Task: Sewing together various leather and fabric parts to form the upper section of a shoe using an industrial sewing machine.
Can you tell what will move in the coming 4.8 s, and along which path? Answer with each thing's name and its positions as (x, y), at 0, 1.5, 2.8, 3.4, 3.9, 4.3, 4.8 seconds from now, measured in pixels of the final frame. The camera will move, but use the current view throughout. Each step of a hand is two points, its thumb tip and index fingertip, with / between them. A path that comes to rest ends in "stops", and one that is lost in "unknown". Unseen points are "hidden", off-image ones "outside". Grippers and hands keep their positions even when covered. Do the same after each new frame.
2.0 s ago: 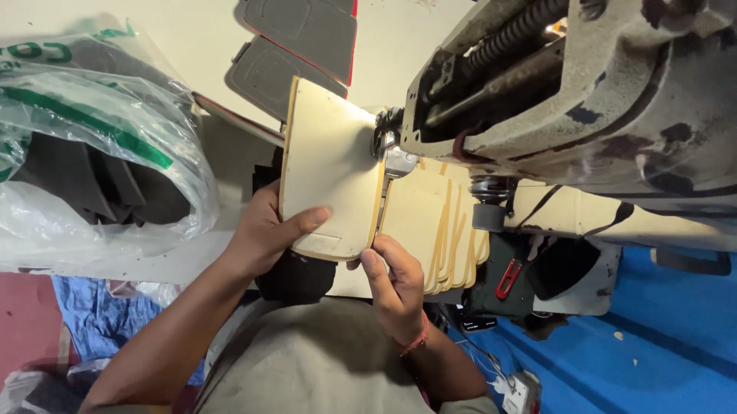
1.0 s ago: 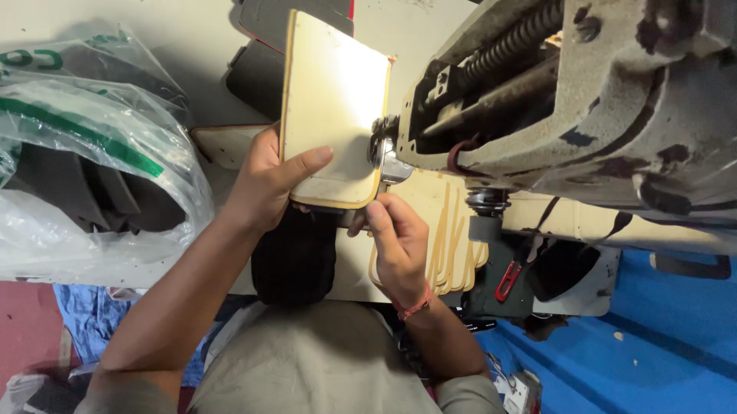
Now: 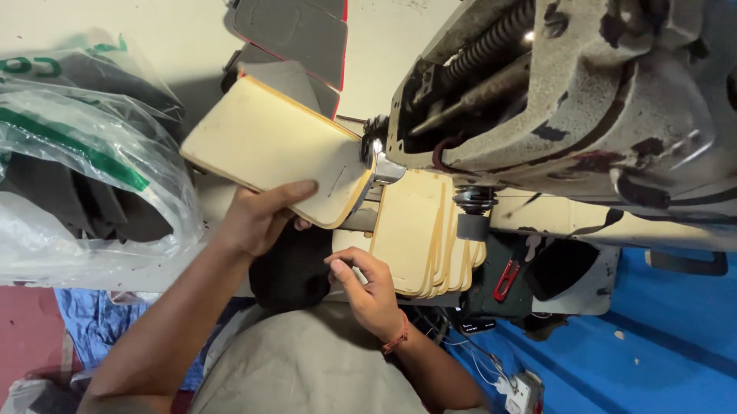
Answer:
cream leather shoe tongue with dark backing: (280, 152) (290, 158) (322, 204) (319, 195) (321, 168) (323, 143) (324, 93)
left hand: (307, 189)/(309, 177) (314, 164)/(338, 167) (322, 194)/(299, 129) (313, 201)/(284, 147) (321, 194)/(279, 127) (322, 170)/(281, 102) (322, 120)/(273, 56)
right hand: (337, 263)/(328, 264) (343, 259)/(337, 259) (355, 268)/(337, 254) (361, 270)/(345, 271) (365, 246)/(349, 251) (370, 223)/(356, 229) (638, 259)/(662, 255)

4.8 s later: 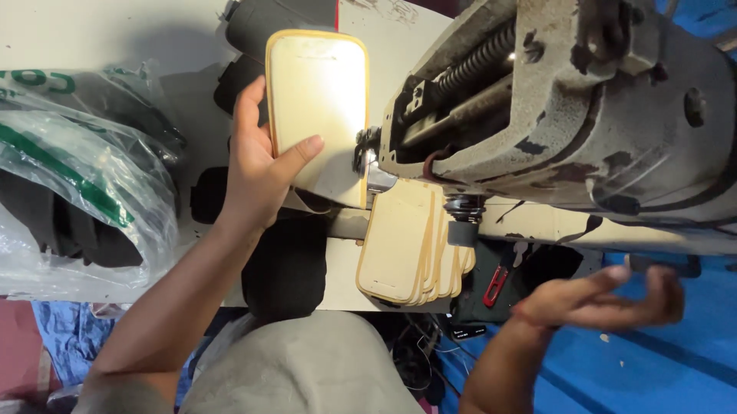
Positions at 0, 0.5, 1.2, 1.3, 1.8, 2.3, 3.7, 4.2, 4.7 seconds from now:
cream leather shoe tongue with dark backing: (319, 113) (318, 66) (305, 162) (306, 159) (310, 133) (323, 99) (304, 172) stops
cream leather shoe tongue panel: (394, 241) (394, 241) (394, 241) (394, 241) (394, 241) (394, 241) (394, 241) (372, 252) (382, 267)
dark metal sewing machine lever: (664, 263) (645, 262) (676, 274) (677, 273) (680, 276) (683, 276) (657, 271) stops
left hand: (316, 139)/(269, 76) (315, 96)/(282, 40) (286, 137)/(270, 145) (289, 140)/(272, 144) (295, 121)/(282, 116) (314, 90)/(301, 82) (295, 168)/(282, 158) (285, 258)/(265, 236) (292, 265)/(264, 232)
right hand: (617, 273)/(639, 269) (597, 253)/(624, 249) (628, 262)/(643, 254) (629, 263)/(645, 256) (632, 264)/(647, 255) (632, 265)/(650, 254) (508, 265)/(530, 267) (393, 269)/(406, 263) (413, 287)/(414, 267)

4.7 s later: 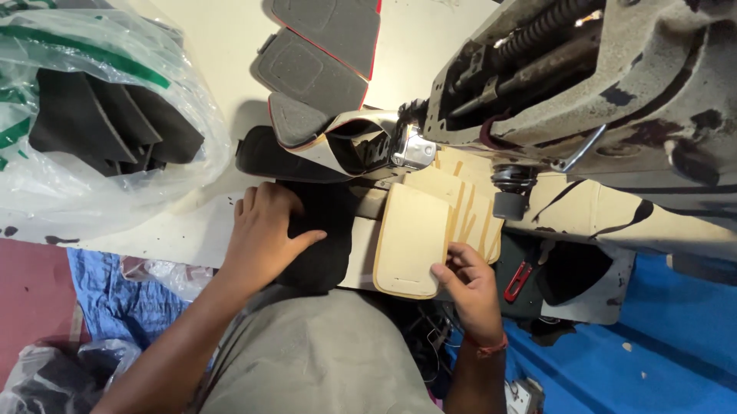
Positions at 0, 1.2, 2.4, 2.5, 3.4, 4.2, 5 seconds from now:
cream leather shoe tongue panel: (412, 241) (355, 242) (353, 241) (351, 240) (341, 220) (344, 205) (350, 176)
black fabric lining piece: (317, 233) hidden (401, 236) (402, 238) hidden hidden hidden
left hand: (319, 237)/(293, 202) (307, 205)/(340, 194) (339, 225)/(341, 201) (339, 227)/(339, 202) (334, 227)/(337, 205) (338, 204)/(341, 180) (341, 172)/(343, 151)
right hand: (439, 266)/(440, 246) (389, 275)/(397, 255) (392, 279)/(398, 262) (395, 270)/(402, 248) (377, 259)/(369, 237) (386, 235)/(370, 230) (599, 260)/(631, 253)

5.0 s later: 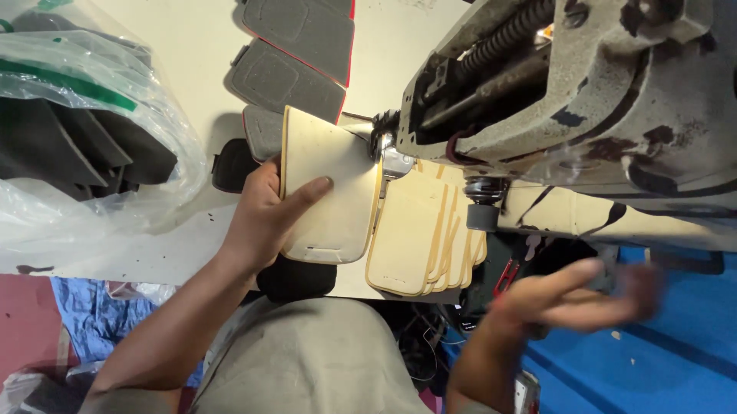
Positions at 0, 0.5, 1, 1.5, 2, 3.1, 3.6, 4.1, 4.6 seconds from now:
cream leather shoe tongue panel: (329, 187) (327, 181) (329, 180) (328, 172) (330, 152) (326, 86) (282, 115) (287, 133) (291, 147)
left hand: (323, 182)/(326, 159) (319, 177)/(324, 154) (316, 192)/(322, 167) (318, 215)/(324, 188) (321, 217)/(325, 177) (327, 142)/(325, 110) (311, 164)/(308, 151) (334, 188)/(326, 178) (344, 188)/(338, 179)
right hand: (587, 262)/(619, 254) (618, 252)/(649, 242) (364, 250)/(351, 238) (359, 255)/(346, 243) (366, 235)/(347, 231) (370, 197)/(350, 198) (351, 238)/(338, 242) stops

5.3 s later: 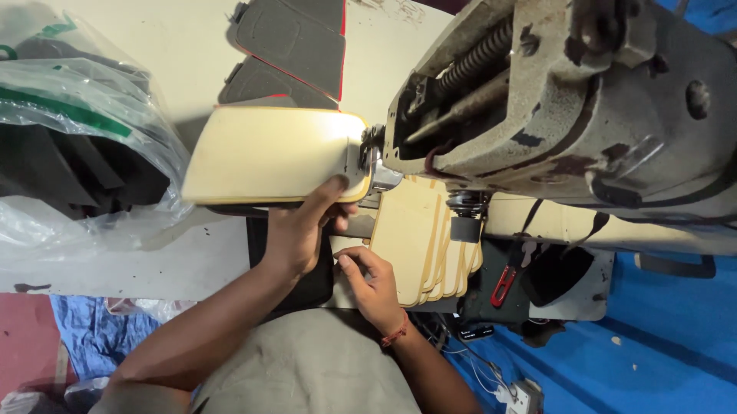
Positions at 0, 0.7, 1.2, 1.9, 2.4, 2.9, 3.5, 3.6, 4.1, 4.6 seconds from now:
cream leather shoe tongue panel: (279, 155) (285, 177) (301, 194) (305, 193) (322, 213) (318, 206) (323, 181) (322, 174) (322, 139) (322, 114)
left hand: (337, 183)/(341, 185) (336, 183)/(360, 201) (346, 177)/(374, 195) (304, 171)/(292, 117) (313, 211)/(308, 152) (311, 212)/(301, 160) (317, 186)/(301, 129) (317, 194)/(292, 123) (310, 183)/(280, 116) (310, 155)/(283, 90)
right hand: (343, 259)/(338, 258) (648, 290)/(646, 276) unknown

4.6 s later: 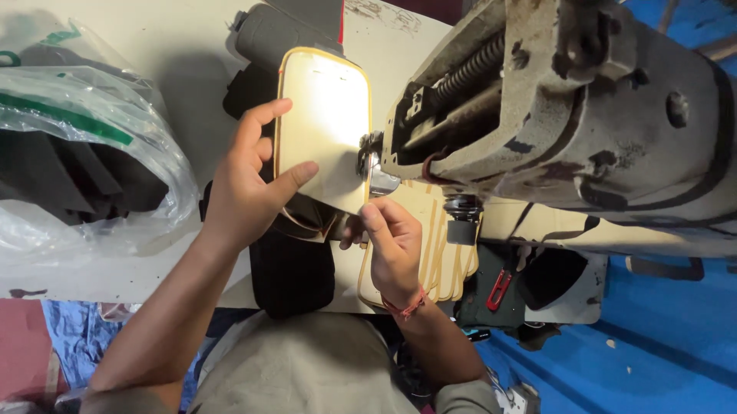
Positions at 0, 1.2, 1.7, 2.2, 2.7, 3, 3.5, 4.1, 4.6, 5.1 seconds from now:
cream leather shoe tongue panel: (324, 129) (297, 145) stops
cream leather shoe tongue panel: (412, 207) (412, 207) (412, 207) (384, 279) (358, 299) (339, 284) (331, 279) (317, 256) (311, 230) (316, 219)
black fabric lining piece: (293, 276) (293, 276) (293, 276) (268, 292) (318, 270) (327, 252) hidden hidden hidden hidden
left hand: (312, 168)/(285, 104) (265, 137)/(218, 89) (288, 264)/(249, 225) (283, 262)/(263, 245) (320, 266)/(338, 244) (327, 269)/(338, 251) (325, 271)/(336, 254) (313, 250)/(320, 227) (304, 214)/(309, 193) (309, 205)/(315, 183)
right hand: (370, 211)/(352, 218) (616, 263)/(638, 257) (413, 266)/(448, 233) (394, 283)/(407, 258) (392, 291)/(407, 277) (372, 280)/(393, 254) (371, 289)/(384, 269) (366, 265)/(364, 266) (358, 237)/(352, 242) (481, 252)/(489, 241)

